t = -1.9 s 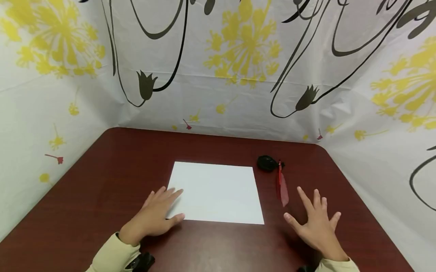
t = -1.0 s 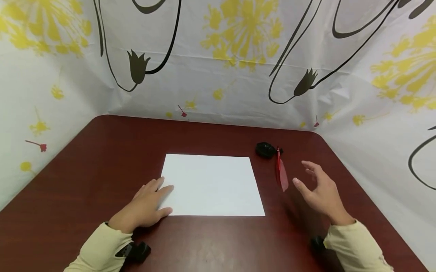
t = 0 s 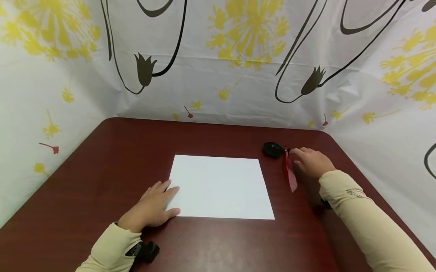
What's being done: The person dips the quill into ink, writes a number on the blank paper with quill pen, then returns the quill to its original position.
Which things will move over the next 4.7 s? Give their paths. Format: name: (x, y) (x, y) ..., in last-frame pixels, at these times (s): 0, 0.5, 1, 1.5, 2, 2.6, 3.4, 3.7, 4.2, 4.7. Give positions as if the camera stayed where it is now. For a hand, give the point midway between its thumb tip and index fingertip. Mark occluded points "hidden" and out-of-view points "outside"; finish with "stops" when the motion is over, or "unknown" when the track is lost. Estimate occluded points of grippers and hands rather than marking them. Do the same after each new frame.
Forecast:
red feather quill pen: (290, 169) (290, 169) (292, 173) (288, 173) (287, 173) (289, 168) (295, 153) (301, 149) (309, 143) (322, 141)
right hand: (297, 158) (293, 161) (292, 164) (289, 162) (289, 163) (294, 159) (292, 152) (293, 146) (294, 140) (301, 141)

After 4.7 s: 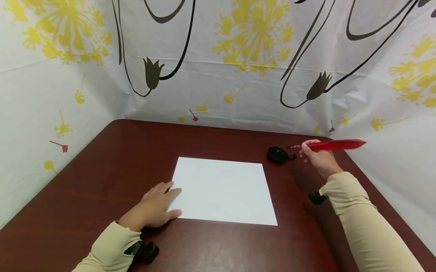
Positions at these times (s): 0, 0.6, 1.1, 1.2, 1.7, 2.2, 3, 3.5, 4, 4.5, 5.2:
red feather quill pen: (328, 145) (321, 144) (311, 146) (309, 147) (308, 148) (310, 146) (300, 145) (293, 145) (281, 145) (276, 144) (266, 145)
right hand: (306, 145) (299, 144) (294, 149) (292, 150) (291, 152) (293, 149) (281, 144) (273, 145) (262, 146) (257, 147) (248, 149)

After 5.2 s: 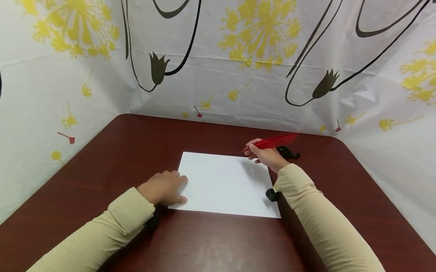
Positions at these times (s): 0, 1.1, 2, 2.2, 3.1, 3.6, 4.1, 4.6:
red feather quill pen: (270, 143) (255, 145) (251, 146) stops
left hand: (188, 194) (200, 175) unknown
right hand: (251, 146) (241, 150) (238, 151) (238, 151) stops

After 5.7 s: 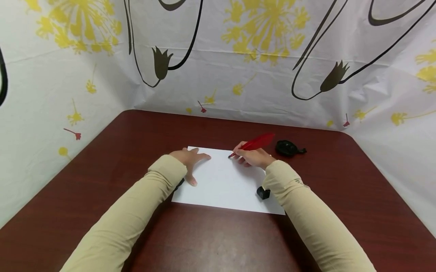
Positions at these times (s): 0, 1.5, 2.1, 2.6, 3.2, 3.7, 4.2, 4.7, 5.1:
red feather quill pen: (252, 145) (252, 148) (253, 149) (252, 151) (253, 153) (253, 154) (254, 156) (254, 158) (255, 162)
right hand: (238, 152) (238, 156) (237, 158) (237, 160) (237, 163) (237, 164) (236, 166) (237, 170) (237, 174)

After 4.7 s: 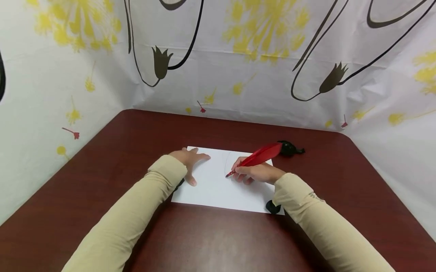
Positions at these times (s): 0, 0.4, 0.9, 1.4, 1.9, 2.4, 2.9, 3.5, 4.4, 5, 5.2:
red feather quill pen: (254, 159) (255, 162) (257, 164) (258, 169) (261, 173) (262, 176) (263, 177) (268, 175) (275, 171) (277, 168) (277, 166)
right hand: (237, 170) (237, 174) (238, 177) (239, 181) (240, 188) (242, 191) (244, 194) (251, 194) (259, 190) (261, 185) (261, 183)

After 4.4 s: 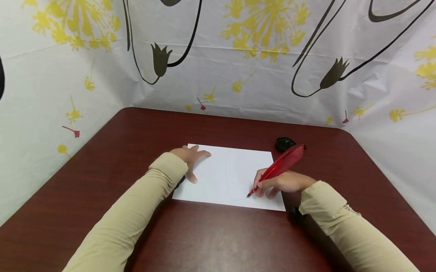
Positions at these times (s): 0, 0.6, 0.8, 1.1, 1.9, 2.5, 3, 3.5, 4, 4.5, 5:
red feather quill pen: (276, 168) (277, 165) (278, 163) (277, 160) (274, 154) (272, 152) (268, 151) (266, 150) (262, 150) (258, 150) (254, 150)
right hand: (260, 187) (262, 182) (262, 180) (261, 176) (258, 169) (255, 166) (251, 163) (249, 162) (246, 161) (242, 162) (238, 162)

